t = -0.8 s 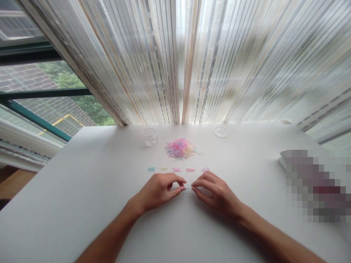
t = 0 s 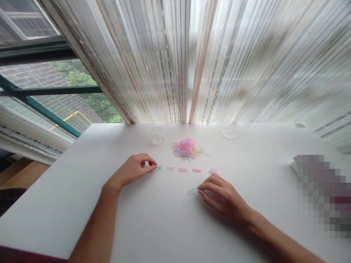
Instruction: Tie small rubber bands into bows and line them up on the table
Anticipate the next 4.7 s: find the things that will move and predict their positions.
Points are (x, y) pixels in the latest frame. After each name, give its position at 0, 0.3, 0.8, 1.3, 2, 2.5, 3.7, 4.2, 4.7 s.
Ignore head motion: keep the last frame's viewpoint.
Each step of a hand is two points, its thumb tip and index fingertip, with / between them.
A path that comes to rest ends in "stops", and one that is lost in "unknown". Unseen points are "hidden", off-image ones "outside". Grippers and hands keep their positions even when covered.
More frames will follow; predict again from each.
light blue rubber band: (192, 191) (192, 191) (192, 191) (192, 191) (192, 191) (194, 185) (196, 184) (198, 187) (198, 186)
left hand: (156, 165)/(155, 167) (155, 167)/(154, 168) (155, 169)/(154, 169) (155, 169)/(154, 168) (190, 198)/(193, 188) (189, 187)/(192, 188) (195, 187)/(196, 186) (196, 188)/(197, 188) (195, 190)/(196, 187)
right hand: (203, 191)/(198, 193) (202, 191)/(198, 194) (202, 191)/(198, 193) (202, 191)/(198, 193) (202, 189)/(198, 190) (210, 177)/(208, 180) (203, 191)/(198, 187) (202, 189)/(199, 189) (203, 188)/(200, 190)

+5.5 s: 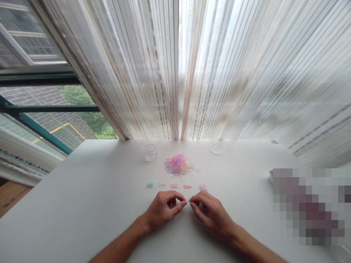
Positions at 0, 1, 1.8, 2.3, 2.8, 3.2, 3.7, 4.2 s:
light blue rubber band: (188, 202) (188, 202) (188, 203) (189, 203) (189, 203) (189, 203) (188, 203) (148, 177)
left hand: (186, 203)/(186, 204) (184, 205)/(187, 203) (185, 206)/(187, 204) (186, 205)/(188, 205) (186, 206)/(187, 204) (185, 205)/(188, 204) (185, 205)/(186, 206) (147, 176)/(146, 177)

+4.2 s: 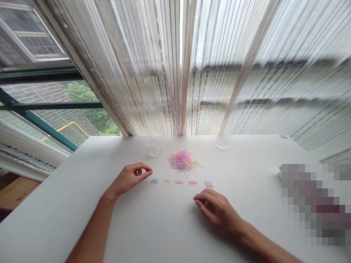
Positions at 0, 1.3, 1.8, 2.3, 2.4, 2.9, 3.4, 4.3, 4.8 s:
light blue rubber band: (152, 172) (150, 183) (152, 180) (154, 179) (154, 180) (155, 180) (156, 180) hidden hidden
left hand: (152, 172)/(150, 173) (147, 187)/(144, 188) (149, 182)/(149, 183) (153, 179)/(151, 180) (153, 180)/(152, 181) (153, 181)/(153, 182) (154, 183)/(157, 180) (159, 172)/(160, 173) (180, 191)/(181, 192)
right hand: (199, 201)/(194, 203) (199, 203)/(194, 205) (199, 203)/(194, 205) (199, 202)/(194, 205) (198, 203)/(194, 206) (199, 204)/(194, 206) (198, 204)/(194, 207) (197, 209)/(193, 211) (198, 205)/(196, 208)

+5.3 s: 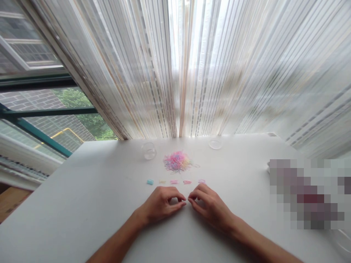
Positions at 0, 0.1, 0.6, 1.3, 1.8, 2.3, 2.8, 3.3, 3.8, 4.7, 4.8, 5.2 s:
left hand: (183, 203)/(185, 203) (183, 204)/(185, 203) (185, 207)/(185, 202) (167, 166)/(167, 167) (172, 158)/(172, 160) (180, 163)/(183, 158) (173, 156)/(175, 155) (174, 155)/(175, 156) (180, 155)/(181, 152) stops
right hand: (192, 199)/(190, 201) (192, 199)/(190, 201) (192, 199)/(190, 203) (199, 188)/(196, 192) (207, 169)/(206, 173) stops

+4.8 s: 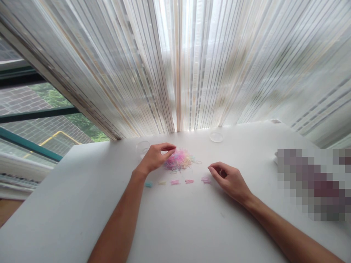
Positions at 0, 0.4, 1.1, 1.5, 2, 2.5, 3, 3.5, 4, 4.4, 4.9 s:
pink rubber band: hidden hidden hidden hidden hidden hidden hidden hidden hidden (184, 153) (197, 208)
left hand: (175, 151)/(176, 150) (176, 153)/(178, 151) (174, 155)/(178, 152) (175, 154)/(178, 154) (175, 154)/(177, 153) (176, 155)/(179, 153) (177, 154)/(177, 152) (177, 154)/(177, 152) (175, 156)/(177, 154) (183, 158)/(185, 155) (191, 210)/(198, 210)
right hand: (210, 168)/(209, 172) (209, 168)/(209, 172) (209, 168)/(209, 173) (209, 169)/(209, 173) (209, 169)/(209, 173) (209, 169)/(209, 173) (209, 169)/(209, 173) (209, 169)/(208, 173) (209, 170)/(209, 174) (209, 170)/(208, 173) (204, 187)/(202, 190)

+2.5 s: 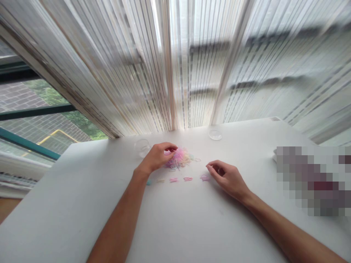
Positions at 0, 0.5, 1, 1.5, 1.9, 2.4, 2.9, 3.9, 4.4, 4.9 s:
pink rubber band: hidden hidden hidden hidden (183, 151) (195, 205) (186, 203) (189, 204) (188, 201) (174, 187)
left hand: (175, 153)/(177, 151) (176, 152)/(176, 150) (176, 152)/(176, 149) (174, 154)/(176, 151) (181, 155)/(184, 153) (190, 207)/(196, 207) (179, 205)/(180, 204) (184, 206)/(187, 207) (181, 203)/(185, 205) (171, 188)/(174, 189)
right hand: (208, 166)/(208, 170) (208, 167)/(208, 171) (207, 167)/(207, 171) (208, 167)/(207, 171) (207, 168)/(207, 171) (203, 184)/(201, 187) (196, 207)/(194, 208) (195, 204)/(193, 206) stops

